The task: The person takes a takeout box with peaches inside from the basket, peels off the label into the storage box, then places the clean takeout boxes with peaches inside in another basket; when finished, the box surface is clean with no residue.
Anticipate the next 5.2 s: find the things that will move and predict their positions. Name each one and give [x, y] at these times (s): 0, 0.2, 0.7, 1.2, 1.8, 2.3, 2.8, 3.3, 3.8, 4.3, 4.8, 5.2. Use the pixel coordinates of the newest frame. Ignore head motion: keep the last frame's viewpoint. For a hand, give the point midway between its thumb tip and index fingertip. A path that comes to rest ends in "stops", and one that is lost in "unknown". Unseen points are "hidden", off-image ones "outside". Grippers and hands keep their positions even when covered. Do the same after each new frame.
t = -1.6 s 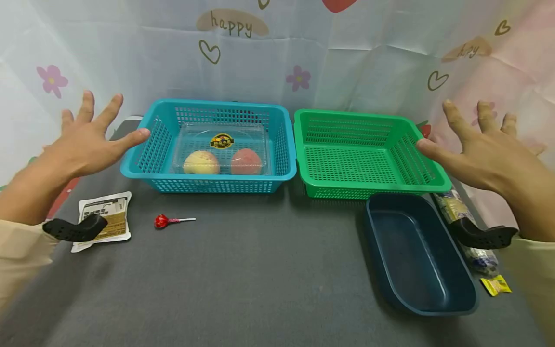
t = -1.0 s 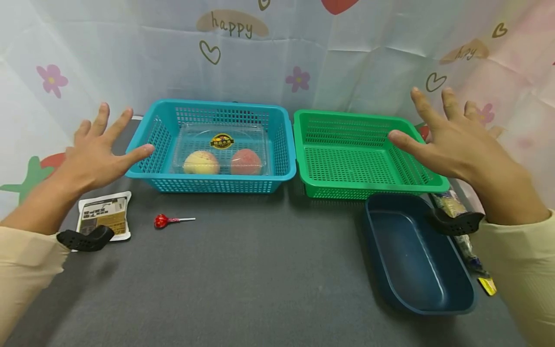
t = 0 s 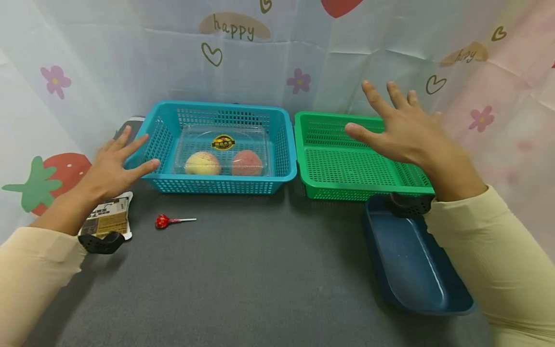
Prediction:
clear plastic takeout box with two peaches: [223, 152] [223, 152] [223, 152] [223, 152] [223, 152] [223, 152] [223, 152] [223, 152] [221, 153] [219, 149] [231, 138] [242, 132]
round yellow and black label: [223, 143] [223, 143] [223, 143] [223, 143] [223, 143] [223, 143] [223, 143] [223, 143] [220, 142] [218, 138] [233, 121] [244, 115]
right hand: [350, 108] [342, 108] [327, 107] [303, 104] [272, 106] [258, 117] [250, 131] [246, 142] [245, 143] [249, 136] [267, 125] [281, 121]

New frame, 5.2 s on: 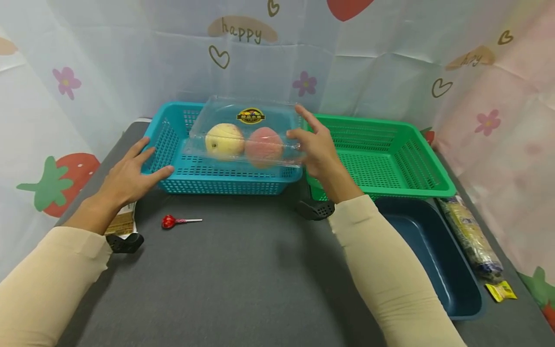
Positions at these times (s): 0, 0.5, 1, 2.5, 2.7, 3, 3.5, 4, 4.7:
clear plastic takeout box with two peaches: [248, 133] [259, 138] [270, 161] [291, 231] [293, 234] [294, 235] stops
round yellow and black label: [251, 116] [263, 119] [275, 141] [297, 212] [298, 215] [298, 218] stops
right hand: [287, 122] [305, 126] [323, 148] [341, 213] [341, 217] stops

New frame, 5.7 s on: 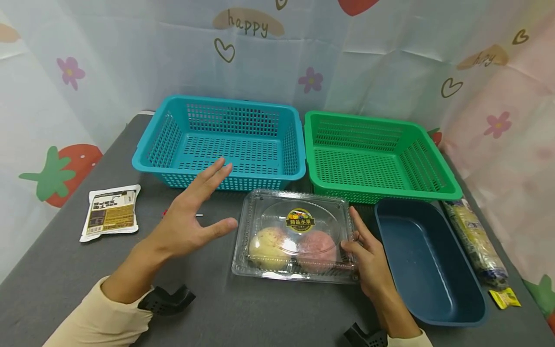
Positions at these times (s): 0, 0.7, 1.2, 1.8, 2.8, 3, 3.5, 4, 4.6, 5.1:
left hand: [234, 192] [257, 211] [263, 216] stops
right hand: [340, 220] [340, 221] [340, 220] [340, 220] [313, 200] [303, 202] [292, 205] [294, 211] [296, 207] [299, 206]

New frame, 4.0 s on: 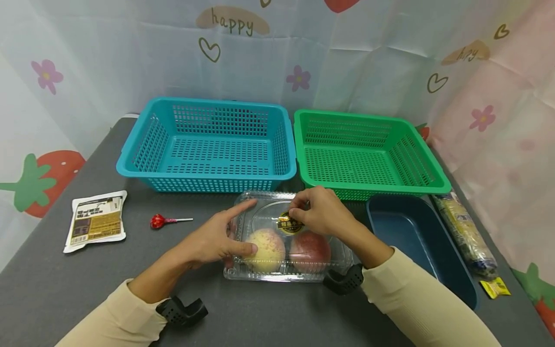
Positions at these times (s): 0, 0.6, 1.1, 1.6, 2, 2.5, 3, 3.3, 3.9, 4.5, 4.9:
round yellow and black label: [290, 222] [291, 220] [293, 220] [308, 219] [321, 219] [338, 219] [358, 220] [368, 221] [382, 223] [394, 226] [398, 230]
right hand: [286, 211] [287, 207] [291, 206] [303, 204] [316, 203] [332, 204] [349, 204] [358, 204] [373, 207] [383, 210] [387, 213]

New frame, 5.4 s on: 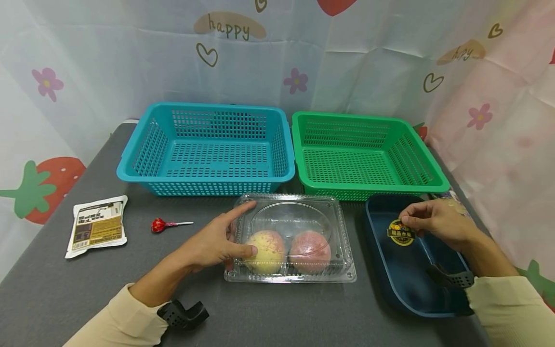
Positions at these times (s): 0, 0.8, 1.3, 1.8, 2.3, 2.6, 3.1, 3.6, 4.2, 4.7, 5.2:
round yellow and black label: [401, 232] [399, 240] [393, 245] stops
right hand: [388, 218] [387, 224] [381, 229] [379, 226] [388, 209] [395, 198] [411, 177] [417, 171] [414, 177] stops

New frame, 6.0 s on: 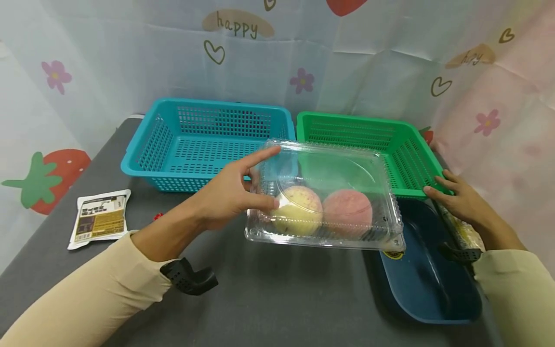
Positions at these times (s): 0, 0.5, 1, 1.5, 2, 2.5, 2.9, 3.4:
clear plastic takeout box with two peaches: [324, 196] [343, 169] [371, 153] [388, 146] [384, 144] [367, 152] [366, 156] hidden
left hand: [276, 175] [297, 152] [324, 134] [343, 128] [345, 129] [335, 139] [335, 143] unknown

